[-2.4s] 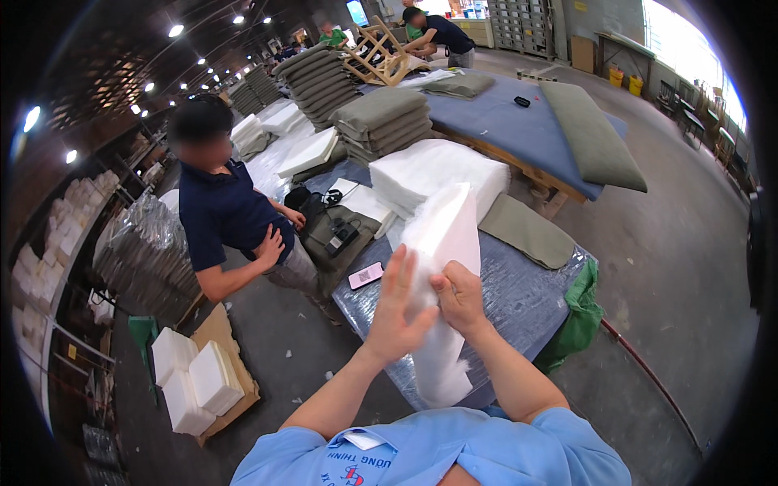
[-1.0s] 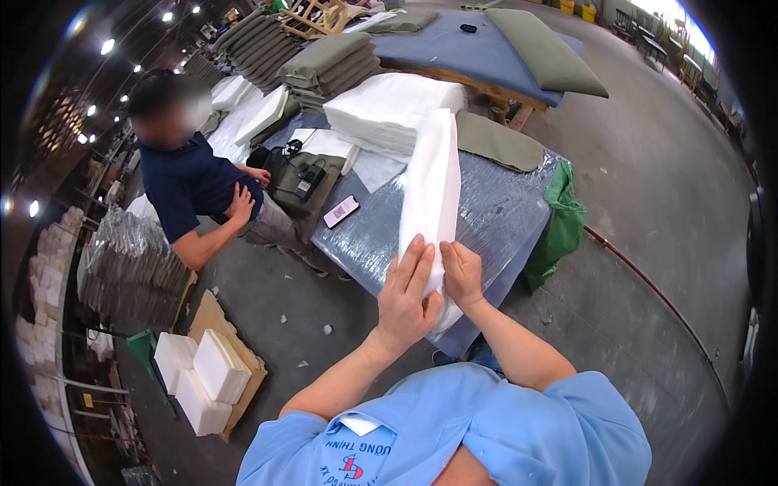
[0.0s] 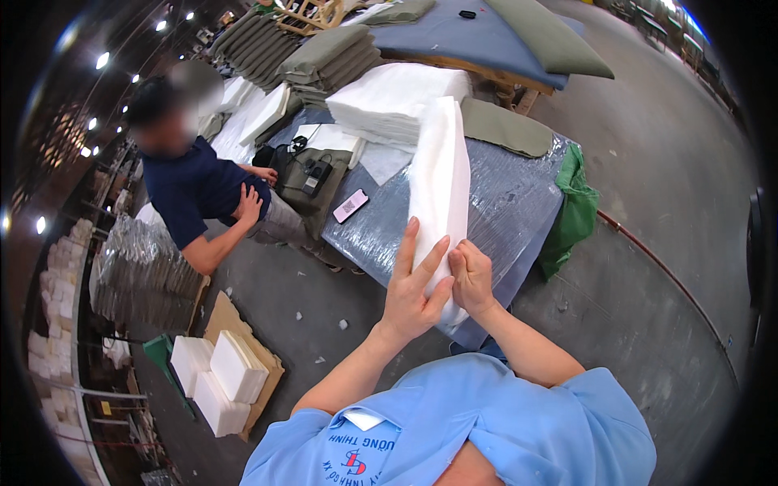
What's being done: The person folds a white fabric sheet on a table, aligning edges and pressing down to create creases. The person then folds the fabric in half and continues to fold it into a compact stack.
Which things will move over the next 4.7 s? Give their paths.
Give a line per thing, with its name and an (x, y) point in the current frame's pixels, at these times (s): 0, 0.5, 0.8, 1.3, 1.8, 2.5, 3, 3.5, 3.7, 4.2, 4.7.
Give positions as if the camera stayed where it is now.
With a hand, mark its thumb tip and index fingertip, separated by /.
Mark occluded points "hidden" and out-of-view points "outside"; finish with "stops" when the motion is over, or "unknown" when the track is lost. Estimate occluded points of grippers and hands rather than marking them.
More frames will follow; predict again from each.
white batting-wrapped foam pad: (439, 204) (431, 209) (437, 208) (438, 209) (460, 212) (458, 193) (456, 197) (450, 196) (446, 186) (447, 180) (455, 179)
small white batting scrap: hidden hidden hidden (482, 246) (481, 249) (497, 286) (488, 274) (483, 262) (477, 260) (480, 256) (480, 252)
left hand: (446, 281)/(446, 239) (420, 276)/(422, 240) (423, 276)/(422, 239) (430, 285)/(430, 245) (411, 218)/(414, 194) (466, 247)/(464, 177) (457, 232)/(455, 163) (453, 232)/(438, 176) (475, 269)/(462, 213) (454, 234)/(446, 185) (458, 237)/(455, 191)
right hand: (447, 251)/(451, 265) (465, 240)/(461, 242) (434, 283)/(437, 269) (484, 230)/(487, 236) (481, 220)/(478, 238) (455, 219)/(466, 231) (470, 201)/(465, 224) (459, 189)/(467, 203) (456, 187)/(459, 202) (462, 185)/(462, 205) (474, 194)/(472, 212)

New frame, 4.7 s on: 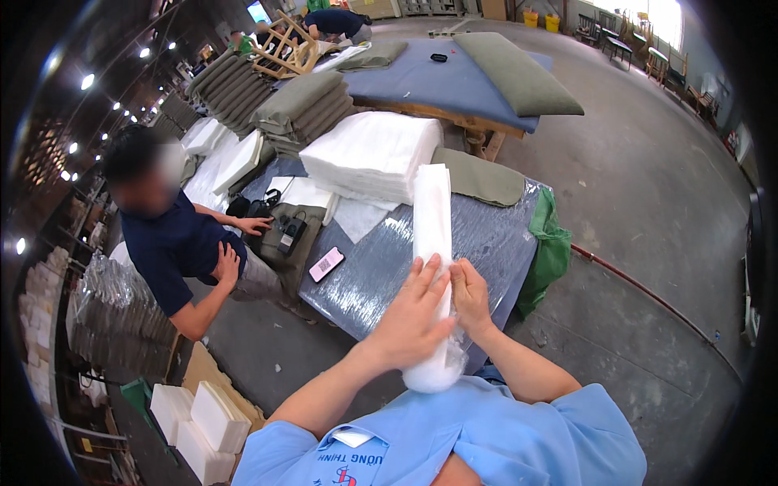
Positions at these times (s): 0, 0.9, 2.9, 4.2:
white batting-wrapped foam pad: (433, 250) (420, 291) (421, 275) (430, 267)
small white batting scrap: (459, 317) (459, 307) hidden (446, 269)
left hand: (438, 311)/(433, 265) (432, 246)/(441, 207) (453, 187)/(453, 176) (431, 264)/(425, 213)
right hand: (452, 264)/(449, 280) (446, 250)/(438, 259) (455, 184)/(448, 199) (441, 266)/(443, 270)

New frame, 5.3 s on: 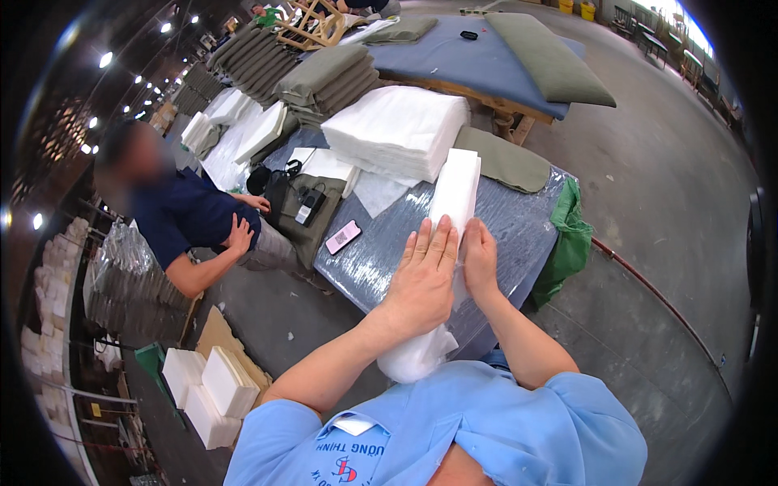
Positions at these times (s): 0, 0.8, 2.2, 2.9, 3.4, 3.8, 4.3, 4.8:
white batting-wrapped foam pad: (452, 224) (438, 235) (421, 263) (428, 256) (433, 242) (433, 253) (422, 268) (421, 269)
small white batting scrap: (461, 287) (469, 294) (465, 253) (440, 306) (448, 296) (466, 283) (439, 296) (439, 299)
left hand: (443, 281)/(449, 230) (432, 310)/(436, 261) (372, 330)/(370, 286) (376, 330)/(371, 286) (413, 327)/(406, 292) (409, 352)/(419, 327) (408, 352)/(421, 329) (393, 320)/(396, 284)
right hand: (468, 220)/(459, 235) (449, 224)/(450, 229) (434, 183)/(439, 191) (431, 305)/(439, 305) (433, 290)/(436, 289) (453, 276)/(451, 273) (420, 294)/(420, 294) (417, 296)/(417, 300)

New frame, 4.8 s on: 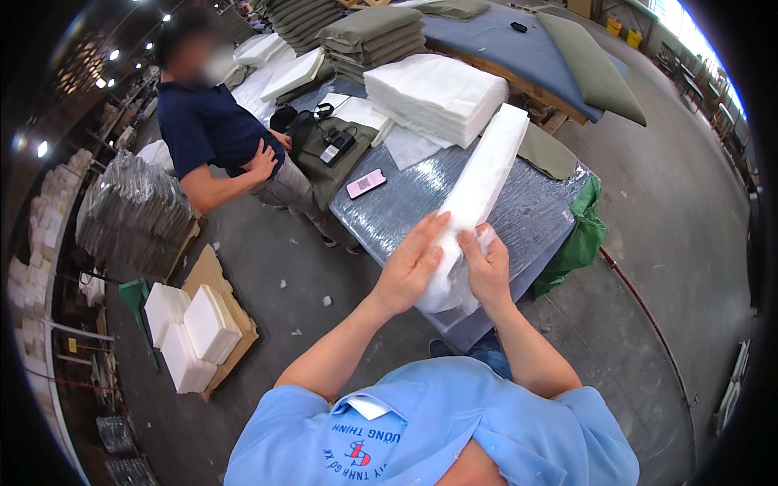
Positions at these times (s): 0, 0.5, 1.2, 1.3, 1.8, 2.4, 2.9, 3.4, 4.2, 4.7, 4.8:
white batting-wrapped foam pad: (474, 204) (475, 197) (453, 190) (457, 193) (499, 226) (478, 245) (473, 229) (479, 222) (486, 250) (497, 241) (498, 238)
small white batting scrap: (484, 239) (469, 237) (426, 260) (445, 256) (472, 273) (500, 291) (505, 248) (516, 214) (524, 215) stops
left hand: (439, 249)/(445, 215) (447, 276)/(438, 212) (419, 282)/(407, 228) (419, 283)/(410, 229) (451, 269)/(462, 250) (503, 143)/(507, 183) (487, 147)/(489, 171) (519, 152)/(517, 156) (520, 173)/(518, 170) (527, 165)/(518, 165) (530, 160)/(519, 164)
right hand: (464, 231)/(460, 238) (445, 237)/(452, 231) (407, 268)/(426, 250) (424, 258)/(437, 251) (499, 267)/(493, 253) (541, 217)/(520, 206) (510, 197)/(498, 200) (518, 165)/(506, 164) (518, 186)/(507, 187) (529, 177)/(529, 170) (529, 172)/(529, 165)

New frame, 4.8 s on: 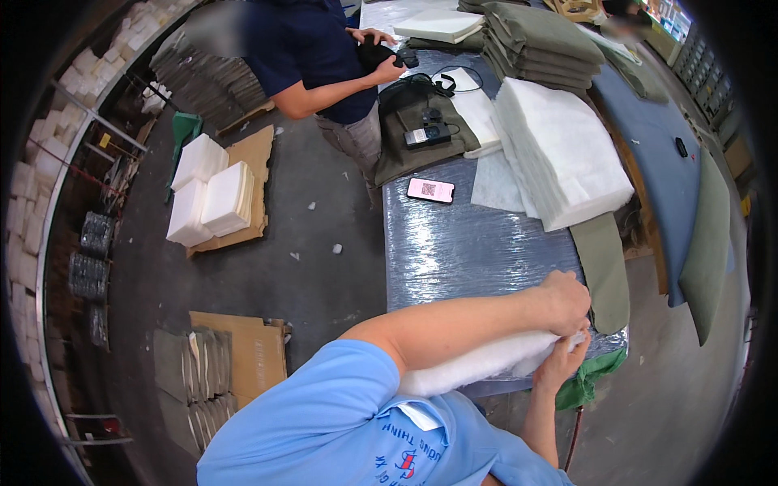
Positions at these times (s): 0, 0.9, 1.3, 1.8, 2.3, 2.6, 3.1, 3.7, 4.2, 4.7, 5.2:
white batting-wrapped foam pad: (486, 361) (473, 353) (501, 339) (545, 344) (516, 365) (513, 366) (493, 371) (533, 354) (529, 353) (538, 357) (523, 358)
small white batting scrap: (532, 362) (523, 363) (503, 385) (598, 376) (581, 385) (581, 389) (581, 395) (581, 403) (579, 394) (590, 392) (604, 391)
green plastic bag: (591, 379) (591, 379) (591, 379) (586, 367) (582, 376) (574, 381) (582, 380) (577, 382) (578, 378) (579, 380) (587, 384)
left hand: (577, 326)/(566, 316) (575, 316)/(570, 313) (564, 293)/(564, 289) (569, 318)/(574, 313) (572, 331)/(576, 326) (574, 336)/(576, 329) (574, 335)/(574, 329) (569, 324)/(570, 320) (571, 314)/(575, 310) (578, 319)/(596, 294) (557, 332)/(583, 285)
right hand: (568, 329)/(575, 320) (553, 328)/(550, 312) (516, 353)/(512, 356) (606, 377)/(605, 381) (588, 381)/(582, 379) (581, 374)/(572, 375) (585, 385)/(583, 385) (599, 399)/(587, 401) (585, 392)/(589, 398) (599, 392)/(602, 393) (581, 330)/(581, 313)

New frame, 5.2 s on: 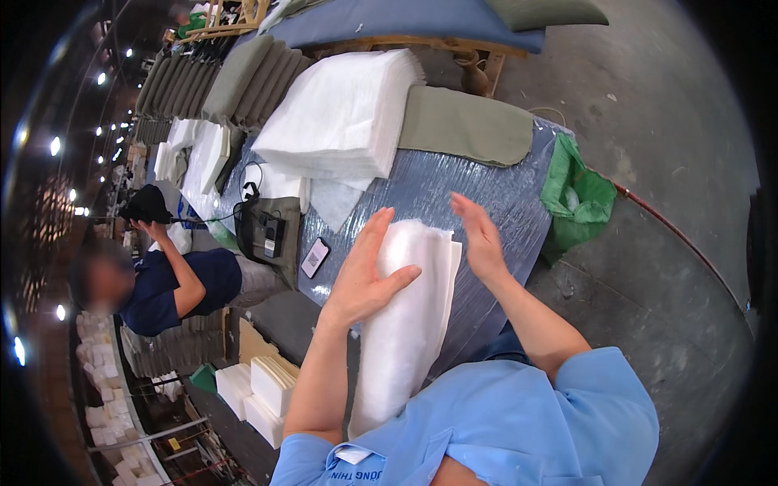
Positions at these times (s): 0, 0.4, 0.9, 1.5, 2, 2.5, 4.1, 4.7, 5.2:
white batting-wrapped foam pad: (407, 318) (387, 335) (384, 324) (390, 351) (408, 341) (418, 323) (373, 336) (370, 329) (369, 345)
left hand: (409, 268)/(386, 211) (369, 258)/(368, 222) (375, 261)/(378, 225) (400, 253)/(404, 225) (409, 255)/(412, 230) (409, 238)/(407, 220) (367, 287)/(363, 246) (349, 288)/(349, 250) (356, 329)/(338, 284)
right hand: (466, 209)/(455, 196) (392, 282)/(387, 253) (384, 225)/(394, 246) (413, 221)/(408, 238) (427, 245)/(429, 255) (427, 252)/(429, 260) (385, 248)/(390, 255) (379, 237)/(392, 242) (382, 298)/(386, 299)

